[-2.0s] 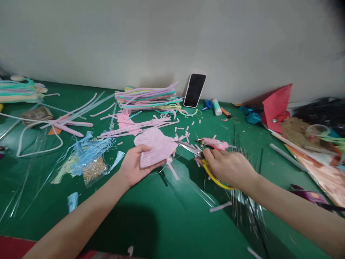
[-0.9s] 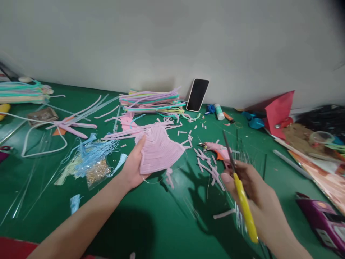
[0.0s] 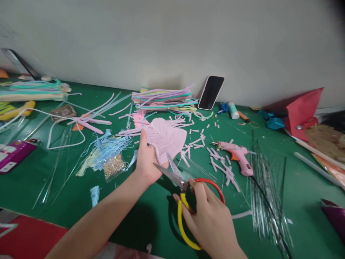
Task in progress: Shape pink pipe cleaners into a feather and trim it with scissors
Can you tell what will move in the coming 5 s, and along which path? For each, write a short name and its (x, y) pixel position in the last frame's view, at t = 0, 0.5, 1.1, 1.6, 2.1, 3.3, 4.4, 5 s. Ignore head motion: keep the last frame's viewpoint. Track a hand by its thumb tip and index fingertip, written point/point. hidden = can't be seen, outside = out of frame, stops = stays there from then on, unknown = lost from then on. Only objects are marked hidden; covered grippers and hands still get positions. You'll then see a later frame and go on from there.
pink pipe cleaner feather: (165, 140) (166, 140) (166, 140) (165, 139) (165, 142) (175, 140) (173, 139) (173, 142)
scissors with yellow and red handles: (187, 190) (188, 191) (188, 194) (188, 198) (181, 205) (187, 193) (192, 197) (180, 198)
left hand: (143, 130)/(167, 127) (145, 129)/(167, 126) (146, 128)/(168, 127) (144, 129)/(165, 125) (155, 132)/(165, 125) (163, 135)/(175, 132) (157, 129)/(173, 127) (158, 131)/(174, 128)
right hand: (181, 195)/(188, 185) (187, 197)/(191, 186) (184, 201)/(191, 186) (183, 206)/(193, 193) (176, 216)/(186, 201) (180, 203)/(193, 185) (189, 207)/(197, 192) (173, 207)/(185, 191)

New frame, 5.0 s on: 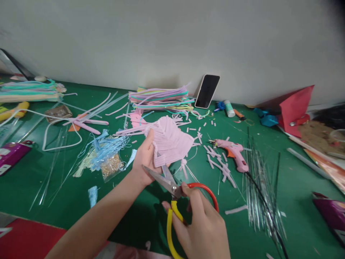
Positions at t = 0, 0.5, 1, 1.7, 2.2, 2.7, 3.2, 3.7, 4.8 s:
pink pipe cleaner feather: (170, 141) (170, 140) (184, 142) (190, 137) (186, 136) (185, 134) (183, 138) (185, 146) (182, 141)
scissors with yellow and red handles: (177, 195) (182, 190) (194, 191) (198, 187) (198, 186) (199, 182) (199, 181) (226, 181) (232, 198)
left hand: (155, 130)/(171, 127) (148, 127)/(172, 128) (184, 154)/(184, 156) (187, 158)/(181, 159) (185, 156)/(185, 156) (186, 155)/(186, 155) (171, 140)/(182, 155) (180, 151)/(178, 161) (170, 148)/(168, 155)
right hand: (170, 204)/(182, 188) (175, 196)/(186, 184) (181, 195)/(191, 189) (186, 194)/(198, 185) (192, 190)/(197, 187) (202, 187)/(199, 188) (204, 184)/(200, 182) (216, 180)/(228, 181) (198, 152)/(194, 151)

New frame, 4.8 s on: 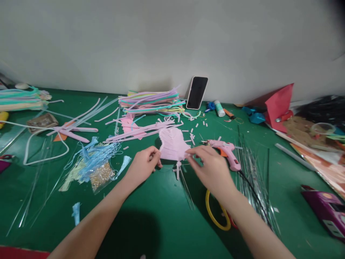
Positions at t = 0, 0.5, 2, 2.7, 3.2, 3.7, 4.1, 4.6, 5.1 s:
pink pipe cleaner feather: (174, 145) (183, 146) (175, 154) (174, 152) (175, 152) (176, 153) (180, 149) (180, 150) (179, 147)
left hand: (162, 153)/(161, 160) (166, 152)/(164, 161) (165, 152)/(165, 154) (165, 151)/(164, 153) (166, 150)/(164, 152) (166, 150)/(165, 153) (166, 149)/(171, 156) (173, 158)/(173, 156) (164, 145)/(174, 149)
right hand: (190, 155)/(186, 154) (202, 151)/(200, 157) (198, 158)/(202, 175) (192, 160)/(192, 170) (192, 163)/(194, 170) (195, 172)/(191, 164) (194, 161)/(191, 165) (181, 165)/(180, 165) (192, 156)/(185, 160)

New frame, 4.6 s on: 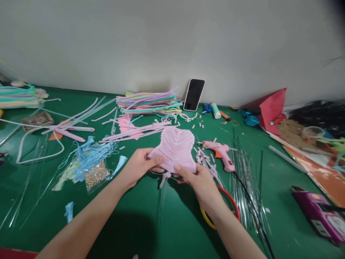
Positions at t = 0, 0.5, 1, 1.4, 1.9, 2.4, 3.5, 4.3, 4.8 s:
pink pipe cleaner feather: (175, 150) (174, 147) (181, 144) (180, 142) (185, 143) (169, 153) (167, 154) stops
left hand: (168, 158)/(168, 156) (159, 146)/(169, 150) (174, 167)/(170, 168) (174, 166)/(172, 165) (174, 163)/(172, 164) (166, 154)/(164, 155) (172, 166)/(171, 159) (171, 164)/(171, 158) (172, 167)/(171, 158)
right hand: (175, 165)/(175, 165) (186, 156)/(180, 161) (192, 155)/(189, 160) (192, 156)/(186, 155) (181, 162)/(178, 157) (171, 173)/(168, 171) (175, 170)/(174, 173) (178, 167)/(180, 169) (179, 166)/(180, 168)

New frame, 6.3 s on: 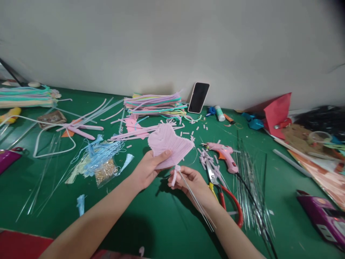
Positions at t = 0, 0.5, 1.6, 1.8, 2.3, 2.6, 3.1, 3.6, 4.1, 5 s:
pink pipe cleaner feather: (169, 146) (178, 148) (185, 156) (187, 155) (197, 149) (198, 150) (195, 151) (192, 149) (179, 142) (180, 147)
left hand: (173, 151)/(173, 153) (162, 143)/(159, 142) (180, 168)/(179, 171) (180, 168)/(179, 171) (170, 151)/(169, 151) (177, 160)/(175, 164) (175, 160)/(175, 163) (170, 163)/(172, 165) (171, 161)/(170, 163) (173, 161)/(169, 166)
right hand: (174, 175)/(172, 175) (177, 172)/(179, 171) (183, 167)/(179, 174) (182, 169)/(179, 175) (189, 164)/(186, 167) (192, 163)/(188, 165) (188, 164)/(184, 167) (187, 163)/(183, 167) (168, 156)/(166, 154) (181, 154)/(184, 161)

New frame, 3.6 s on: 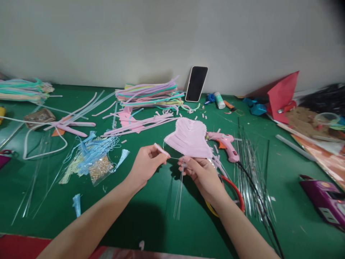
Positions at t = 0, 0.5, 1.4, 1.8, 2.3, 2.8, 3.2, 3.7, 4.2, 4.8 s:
pink pipe cleaner feather: (189, 140) (174, 134) (176, 139) (176, 139) (176, 138) (177, 141) (177, 143) (177, 141) (177, 142) (177, 139)
scissors with yellow and red handles: (223, 180) (223, 180) (223, 180) (223, 180) (223, 180) (223, 180) (223, 180) (229, 179) (204, 186) (199, 178)
left hand: (166, 157)/(168, 159) (167, 155)/(166, 157) (170, 155)/(165, 160) (171, 154)/(165, 160) (177, 155)/(173, 155) (179, 156)/(173, 157) (176, 154)/(172, 153) (174, 151)/(170, 146) (176, 153)/(174, 147) (169, 148)/(169, 146)
right hand: (184, 156)/(179, 160) (163, 150)/(161, 147) (177, 146)/(180, 154) (177, 146)/(179, 154) (182, 144)/(182, 152) (182, 143)/(181, 148) (214, 172)/(220, 162) (220, 187)/(220, 174) (216, 190)/(198, 183) (204, 189)/(201, 175)

